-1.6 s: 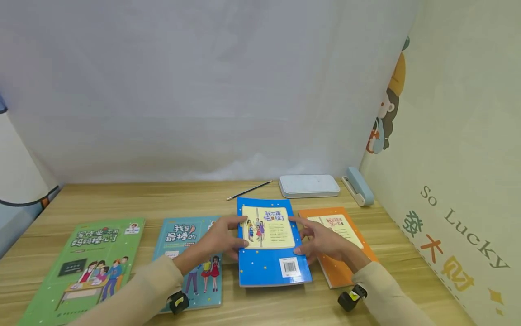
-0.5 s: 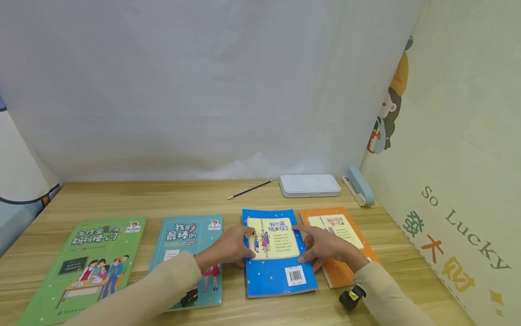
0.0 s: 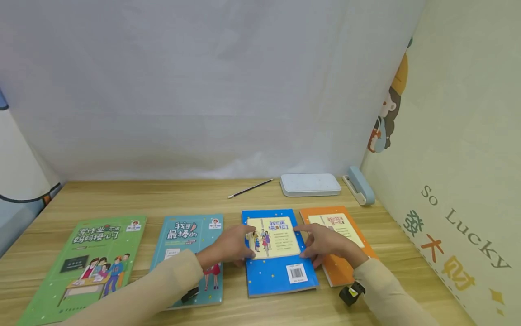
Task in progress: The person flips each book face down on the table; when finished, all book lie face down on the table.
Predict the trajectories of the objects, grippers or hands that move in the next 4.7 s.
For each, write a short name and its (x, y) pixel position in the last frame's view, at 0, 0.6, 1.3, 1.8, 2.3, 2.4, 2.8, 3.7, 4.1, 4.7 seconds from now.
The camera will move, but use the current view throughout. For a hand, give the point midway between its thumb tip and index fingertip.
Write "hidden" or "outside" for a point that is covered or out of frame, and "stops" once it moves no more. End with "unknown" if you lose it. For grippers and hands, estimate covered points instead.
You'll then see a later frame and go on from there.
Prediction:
teal book: (186, 258) (186, 258) (186, 258) (186, 258) (186, 258) (186, 258) (186, 258) (186, 257) (185, 257) (191, 247)
left hand: (253, 238) (246, 230) (203, 240) (193, 261) (191, 277) (191, 278) (192, 279) (192, 278) (192, 277) (205, 264)
right hand: (291, 237) (291, 222) (242, 203) (217, 205) (215, 206) (215, 205) (213, 204) (212, 213) (213, 212) (217, 203)

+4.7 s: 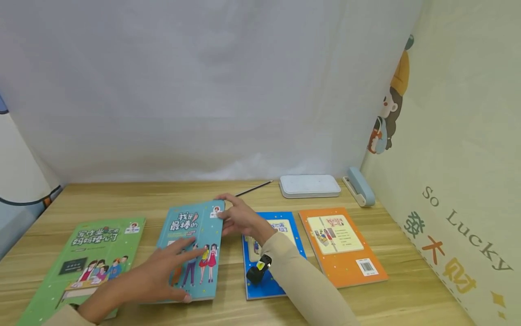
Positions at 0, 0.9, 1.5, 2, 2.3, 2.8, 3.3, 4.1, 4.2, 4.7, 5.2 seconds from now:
teal book: (189, 249) (195, 223) (204, 212) (207, 208) (206, 209) (204, 204) (199, 200) (197, 204) (197, 205) (195, 206) (196, 212)
left hand: (202, 266) (213, 243) (208, 229) (201, 221) (199, 220) (191, 215) (184, 206) (176, 199) stops
right hand: (216, 204) (230, 186) (230, 185) (230, 185) (230, 185) (230, 178) (235, 174) (227, 182) (227, 182) (226, 183) (228, 191)

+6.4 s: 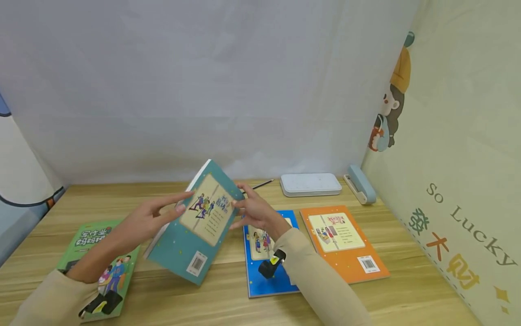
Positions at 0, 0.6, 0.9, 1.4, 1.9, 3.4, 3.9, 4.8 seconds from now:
teal book: (198, 222) (199, 226) (197, 224) (194, 217) (192, 212) (194, 250) (195, 254) (195, 256)
left hand: (189, 197) (193, 206) (190, 205) (182, 199) (174, 196) (176, 236) (177, 242) (177, 247)
right hand: (229, 192) (229, 192) (227, 189) (233, 182) (225, 198) (219, 229) (220, 233) (220, 234)

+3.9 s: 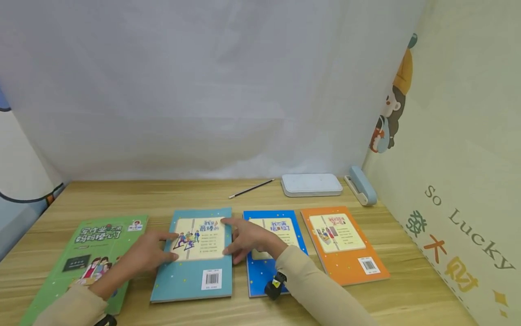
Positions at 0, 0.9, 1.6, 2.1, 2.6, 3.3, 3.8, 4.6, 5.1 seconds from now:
left hand: (180, 241) (180, 246) (145, 236) (112, 254) (109, 267) (115, 270) (115, 271) (112, 274) (111, 278)
right hand: (222, 232) (222, 233) (200, 208) (173, 205) (156, 207) (141, 209) (135, 208) (144, 200) (138, 216)

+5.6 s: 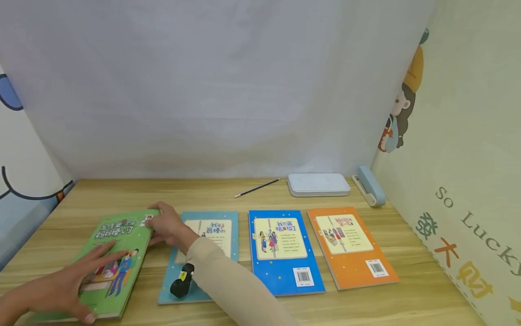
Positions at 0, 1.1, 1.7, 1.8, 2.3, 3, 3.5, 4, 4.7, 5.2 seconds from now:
green book: (106, 260) (122, 217) (126, 215) (127, 213) (140, 202) (145, 197) (141, 198) (134, 201) (137, 211) (137, 222)
left hand: (123, 269) (139, 239) (133, 230) (132, 229) (131, 222) (129, 210) (119, 202) (109, 198) (110, 195) (129, 205)
right hand: (150, 211) (173, 183) (176, 184) (176, 182) (178, 171) (191, 167) (182, 170) (181, 181) (185, 188) (182, 191)

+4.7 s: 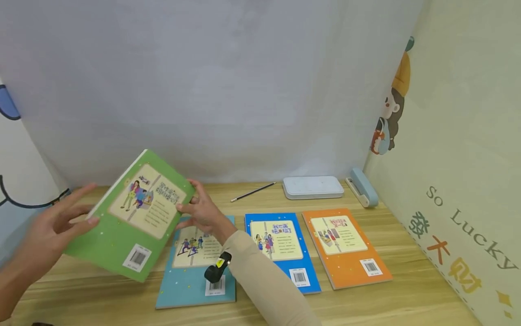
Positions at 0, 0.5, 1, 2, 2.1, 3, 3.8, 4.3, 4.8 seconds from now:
green book: (132, 216) (131, 226) (130, 222) (123, 228) (121, 235) (113, 260) stops
left hand: (104, 199) (124, 209) (118, 207) (111, 212) (111, 217) (105, 245) (106, 251) stops
right hand: (181, 191) (177, 195) (180, 192) (160, 221) (159, 223) (146, 248) (143, 252) stops

